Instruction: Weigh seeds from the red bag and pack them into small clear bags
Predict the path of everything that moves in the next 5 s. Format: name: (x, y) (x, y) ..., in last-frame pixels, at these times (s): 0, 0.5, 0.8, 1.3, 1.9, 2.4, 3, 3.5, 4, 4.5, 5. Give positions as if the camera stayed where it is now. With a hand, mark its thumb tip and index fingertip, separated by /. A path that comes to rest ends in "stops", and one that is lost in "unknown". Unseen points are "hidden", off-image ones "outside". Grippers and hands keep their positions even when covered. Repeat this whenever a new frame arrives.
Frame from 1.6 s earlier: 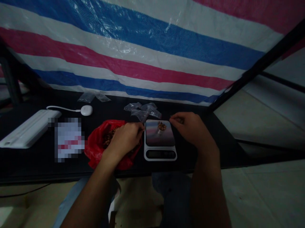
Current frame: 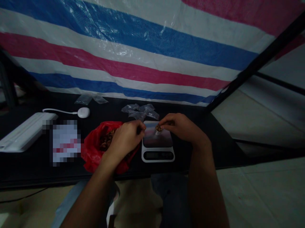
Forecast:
small clear zip bag: (138, 116) (138, 116) (138, 116) (138, 116) (138, 116) (138, 116) (138, 116) (144, 113) (134, 103) (141, 126) (144, 131)
left hand: (142, 131)/(145, 130) (155, 130)/(160, 127) (157, 129)/(162, 126) (156, 128)/(163, 126) (146, 123)/(151, 120) (134, 127)/(136, 127) (157, 123)/(160, 119) (142, 120)/(147, 112) (137, 108)/(138, 104) (147, 136)/(146, 121) (151, 138)/(145, 131)
right hand: (161, 127)/(157, 128) (163, 126)/(161, 125) (163, 126)/(162, 123) (163, 124)/(161, 123) (164, 121)/(162, 120) (165, 118)/(163, 118) (167, 119)/(164, 119) (170, 119)/(167, 118) (168, 127)/(165, 121) (160, 133)/(158, 127) (156, 133)/(153, 127)

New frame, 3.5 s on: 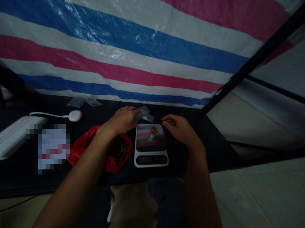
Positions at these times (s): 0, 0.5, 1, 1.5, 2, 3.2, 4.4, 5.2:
small clear plastic cup: (154, 132) (154, 132) (158, 130) (152, 131) (148, 133) (143, 128) (151, 129) (150, 131)
small clear zip bag: (138, 117) (127, 107) (133, 131) (135, 136) (133, 135) (127, 132) (124, 130) (110, 126)
left hand: (136, 124)/(141, 116) (130, 112)/(132, 108) (140, 141)/(139, 125) (143, 143)/(138, 136) (143, 142)/(136, 137) (142, 139)/(141, 130) (133, 133)/(136, 127) (125, 122)/(129, 119)
right hand: (163, 123)/(161, 122) (162, 131)/(158, 125) (154, 138)/(152, 131) (149, 138)/(146, 131) (144, 138)/(137, 134) (139, 134)/(138, 123) (144, 131)/(141, 132) (137, 117)/(132, 117)

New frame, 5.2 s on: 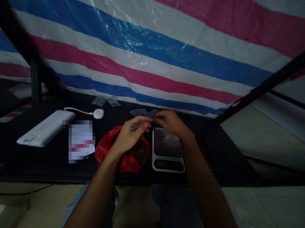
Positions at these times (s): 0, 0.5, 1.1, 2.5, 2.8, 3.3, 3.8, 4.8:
small clear zip bag: (139, 126) (141, 127) (139, 129) (140, 128) (147, 114) (150, 122) stops
left hand: (150, 123)/(152, 122) (148, 132)/(147, 117) (149, 132)/(147, 120) (145, 136)/(139, 106) (134, 140)/(135, 142) (123, 162)/(130, 162) (120, 158)/(128, 156) (126, 150)/(129, 144)
right hand: (156, 120)/(151, 119) (152, 119)/(148, 119) (160, 117)/(154, 118) (146, 126)/(148, 129) (151, 113)/(151, 116) (139, 136)/(133, 136) (129, 155)/(123, 144) (164, 130)/(158, 131)

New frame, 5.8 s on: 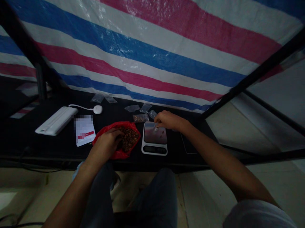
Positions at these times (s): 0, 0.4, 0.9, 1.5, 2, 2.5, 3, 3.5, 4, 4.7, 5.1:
left hand: (120, 137)/(124, 135) (120, 135)/(124, 134) (126, 132)/(130, 131) (158, 126)/(160, 130) (158, 124)/(162, 120) (159, 126)/(164, 122) (159, 123)/(163, 119) (127, 138)/(130, 135) (127, 136)/(133, 134) (127, 132)/(132, 135) (142, 125)/(144, 127)
right hand: (158, 127)/(156, 127) (160, 121)/(158, 123) (162, 135)/(163, 131) (163, 135)/(161, 137) (159, 124)/(158, 124) (162, 132)/(161, 133) (162, 122)/(159, 121) (161, 121)/(158, 121) (170, 139)/(167, 140) (170, 123)/(168, 125) (170, 128)/(169, 130)

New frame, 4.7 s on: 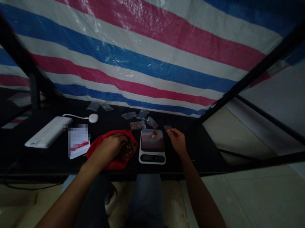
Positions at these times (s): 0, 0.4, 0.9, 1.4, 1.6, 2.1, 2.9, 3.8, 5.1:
left hand: (124, 141)/(129, 144) (139, 134)/(141, 136) (158, 131)/(161, 134) (156, 132)/(158, 136) (157, 133)/(159, 136) (156, 134)/(162, 130) (152, 131)/(159, 123) (131, 141)/(135, 139) (141, 129)/(147, 123)
right hand: (167, 131)/(165, 133) (168, 135)/(166, 137) (170, 135)/(168, 137) (169, 136)/(167, 138) (172, 143)/(171, 142) (170, 150)/(167, 151) (157, 130)/(155, 131) (158, 135)/(155, 133) (162, 136)/(159, 133)

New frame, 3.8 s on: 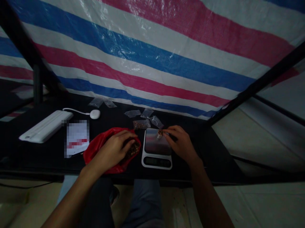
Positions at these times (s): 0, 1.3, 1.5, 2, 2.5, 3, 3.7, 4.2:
small clear zip bag: (142, 124) (146, 122) (145, 117) (144, 130) (152, 135) (150, 135) (145, 135) (147, 136)
left hand: (134, 139)/(138, 138) (145, 128)/(151, 122) (145, 119)/(150, 112) (150, 134)/(146, 130) (152, 141)/(153, 122) (153, 140)/(153, 121) (151, 141)/(148, 127) (151, 140)/(148, 128)
right hand: (165, 134)/(161, 132) (168, 137)/(165, 133) (169, 138)/(166, 133) (162, 139)/(163, 131) (162, 136)/(161, 129) (158, 136)/(150, 132) (162, 137)/(155, 128) (154, 137)/(154, 138)

